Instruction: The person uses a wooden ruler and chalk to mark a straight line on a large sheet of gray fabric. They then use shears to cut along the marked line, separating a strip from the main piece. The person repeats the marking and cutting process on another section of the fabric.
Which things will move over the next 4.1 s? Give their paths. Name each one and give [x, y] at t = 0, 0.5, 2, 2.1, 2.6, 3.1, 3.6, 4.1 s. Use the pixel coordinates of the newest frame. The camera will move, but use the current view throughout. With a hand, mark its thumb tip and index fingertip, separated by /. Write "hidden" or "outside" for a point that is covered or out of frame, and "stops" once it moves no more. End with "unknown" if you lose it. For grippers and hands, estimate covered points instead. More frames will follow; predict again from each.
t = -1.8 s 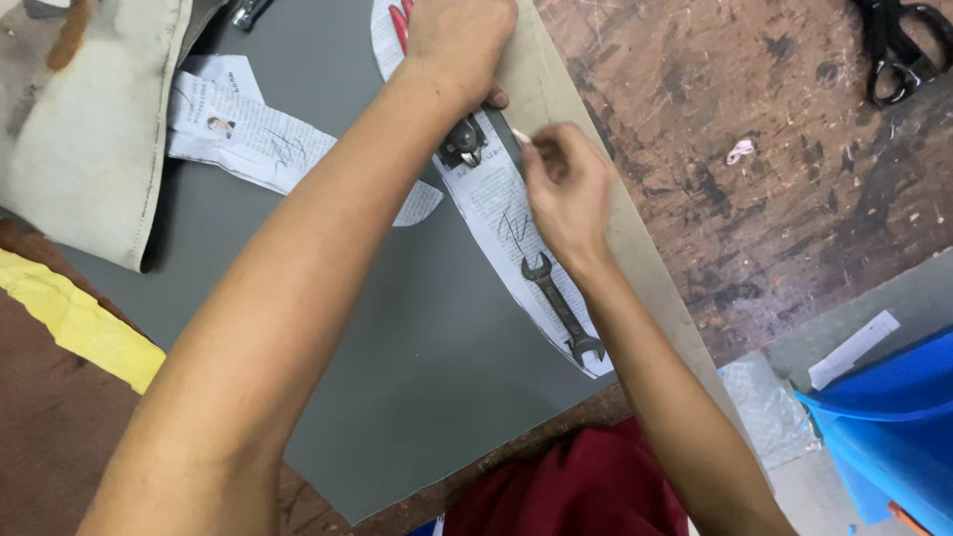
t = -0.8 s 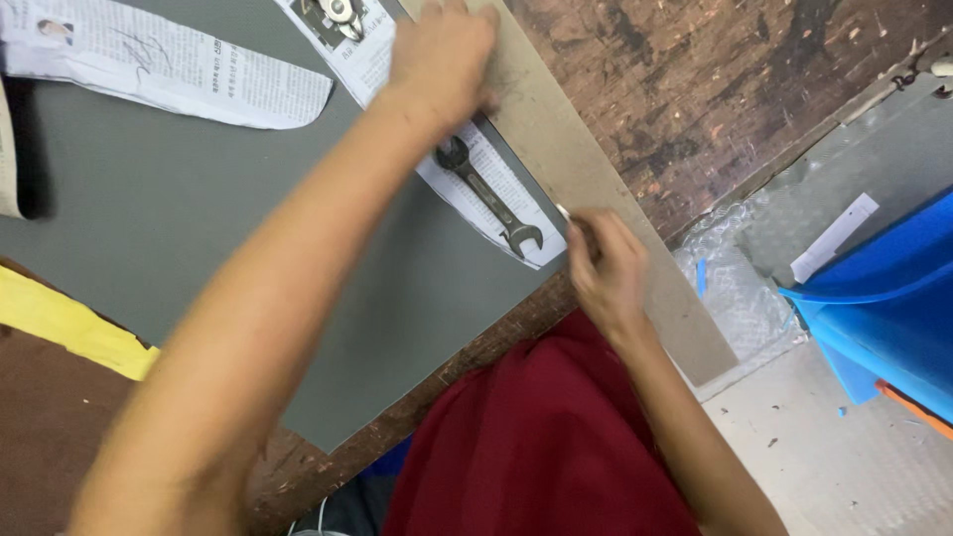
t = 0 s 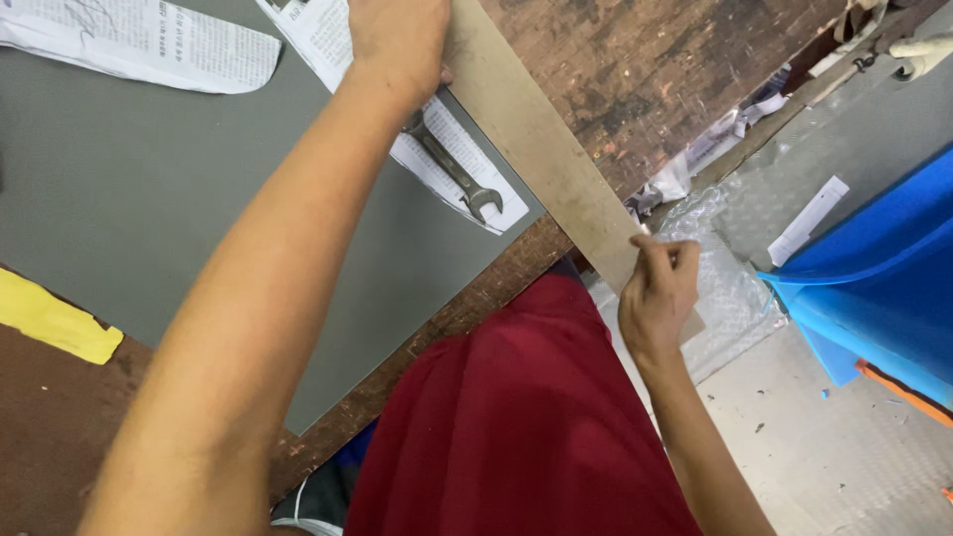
long wooden ruler: [521, 119] outside [649, 18] stops
white chalk stick: [643, 229] hidden outside outside outside hidden hidden hidden
black-handled shears: outside outside outside outside outside [650, 103] [602, 279] [586, 277]
left hand: [441, 77]/[434, 18] [346, 176]/[338, 149] [357, 107]/[330, 74] [358, 106]/[333, 71] [369, 131]/[351, 90] [488, 224]/[411, 126] [496, 182]/[422, 89] [497, 180]/[421, 86]
right hand: [644, 255]/[637, 242] [593, 269]/[641, 206] outside outside outside [734, 108]/[735, 141] [656, 315]/[637, 301] [632, 312]/[615, 297]

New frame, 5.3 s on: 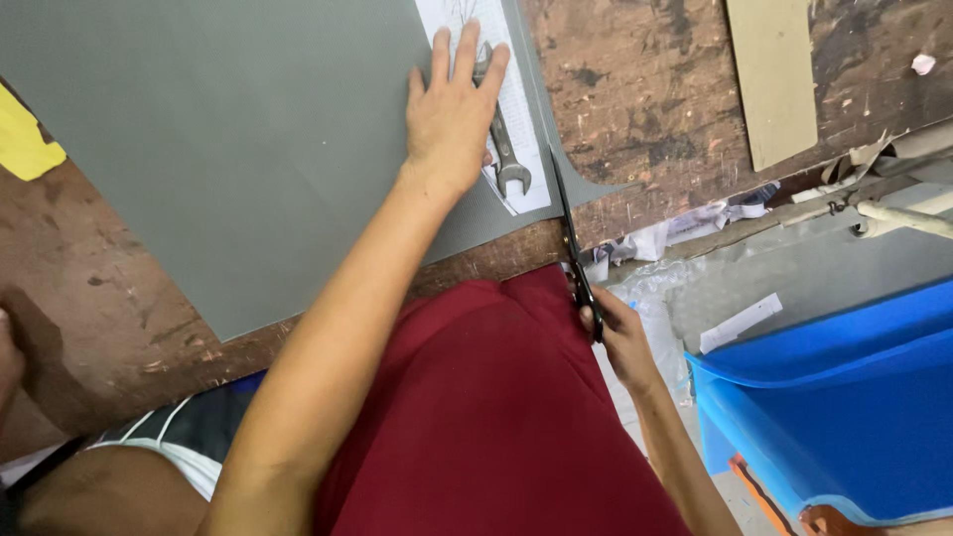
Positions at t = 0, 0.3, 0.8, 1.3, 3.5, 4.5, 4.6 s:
black-handled shears: [573, 249] [572, 231] [569, 211] [563, 179] [540, 79] outside outside
left hand: [478, 156]/[500, 43] [474, 149]/[489, 33] [486, 156]/[477, 39] [482, 145]/[477, 39] unknown
right hand: [580, 309]/[572, 289] [582, 296]/[573, 277] [579, 275]/[568, 260] [575, 250]/[563, 236] [554, 156]/[543, 147] [540, 88]/[529, 83] [539, 80]/[526, 77]

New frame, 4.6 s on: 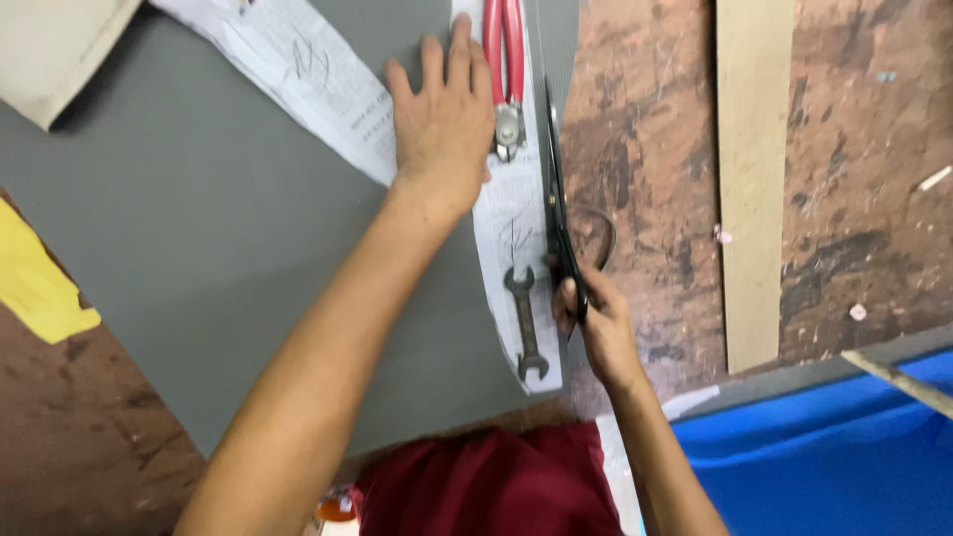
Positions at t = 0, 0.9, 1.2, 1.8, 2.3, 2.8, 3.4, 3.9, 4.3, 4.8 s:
black-handled shears: [557, 201] [551, 133] [547, 112] [543, 72] [543, 67] [603, 319] [669, 322] [711, 42] outside outside
narrow gray fabric strip: [593, 213] [593, 213] [593, 213] [593, 213] [593, 213] [593, 213] [572, 223] [556, 240] [574, 242] [576, 249]
left hand: [478, 173]/[469, 41] [477, 181]/[470, 49] [477, 183]/[468, 51] [478, 182]/[469, 47] [477, 180]/[467, 46] [477, 180]/[516, 116] [595, 145]/[605, 75] [595, 115]/[571, 60] [589, 132]/[560, 79] [590, 139]/[565, 87]
right hand: [565, 280]/[550, 263] [559, 221]/[543, 208] [555, 203]/[538, 195] [551, 168]/[536, 159] [549, 162]/[534, 153] [607, 386]/[588, 367] [679, 370]/[647, 360] [789, 77]/[749, 69] outside outside

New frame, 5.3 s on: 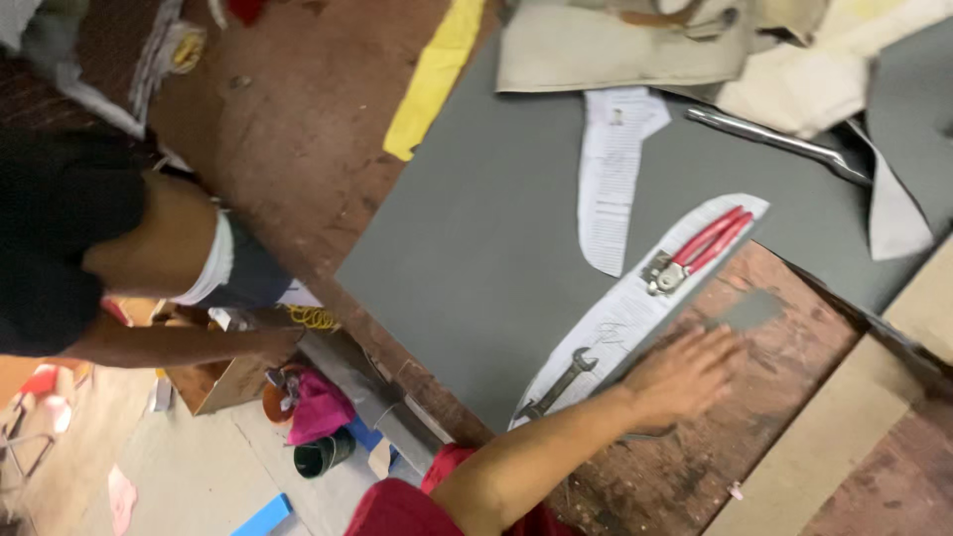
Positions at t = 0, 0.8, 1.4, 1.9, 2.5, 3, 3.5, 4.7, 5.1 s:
white chalk stick: outside outside outside outside outside [807, 485] [701, 435] stops
black-handled shears: [881, 399] outside outside outside outside outside outside outside outside
narrow gray fabric strip: [715, 331] [688, 416] [402, 409] hidden hidden hidden hidden hidden hidden
left hand: [733, 384]/[747, 342] [606, 496]/[636, 495] [393, 465]/[416, 452] [597, 441]/[618, 438] [559, 471]/[573, 466] [513, 421]/[518, 413] [501, 403]/[515, 385] [556, 378]/[595, 361] [539, 392]/[592, 359]
right hand: [893, 359]/[875, 351] outside outside outside outside [805, 477]/[822, 457] [715, 438]/[734, 419] outside outside

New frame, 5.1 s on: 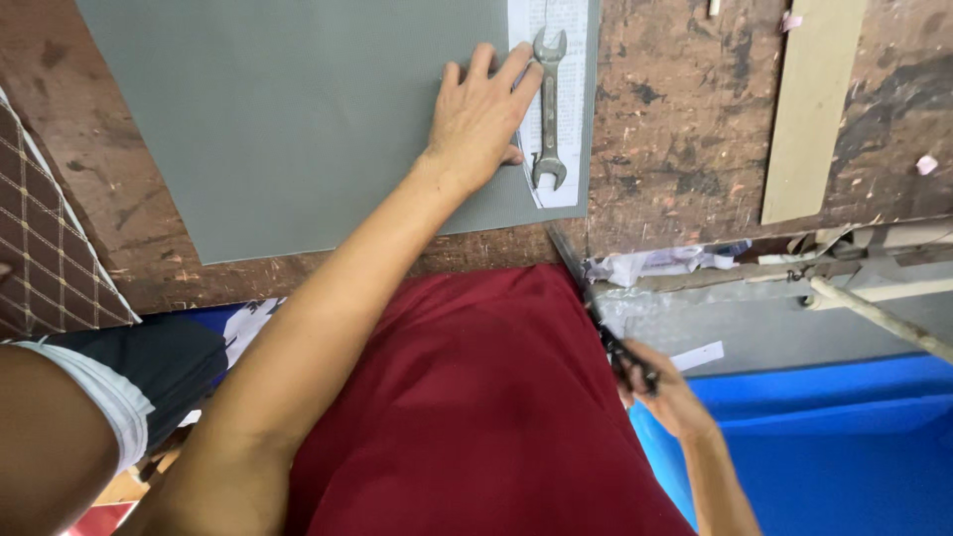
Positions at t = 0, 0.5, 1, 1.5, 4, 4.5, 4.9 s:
black-handled shears: [593, 310] [562, 285] [555, 278] [548, 271] [512, 182] [510, 151] [506, 136]
left hand: [512, 162]/[532, 68] [509, 164]/[533, 68] [509, 163]/[532, 67] [522, 88]/[537, 46] outside outside outside
right hand: [627, 365]/[616, 345] [588, 351]/[579, 320] [579, 342]/[573, 317] [565, 338]/[561, 312] [520, 271]/[521, 243] [514, 252]/[517, 226] [510, 239]/[512, 213]

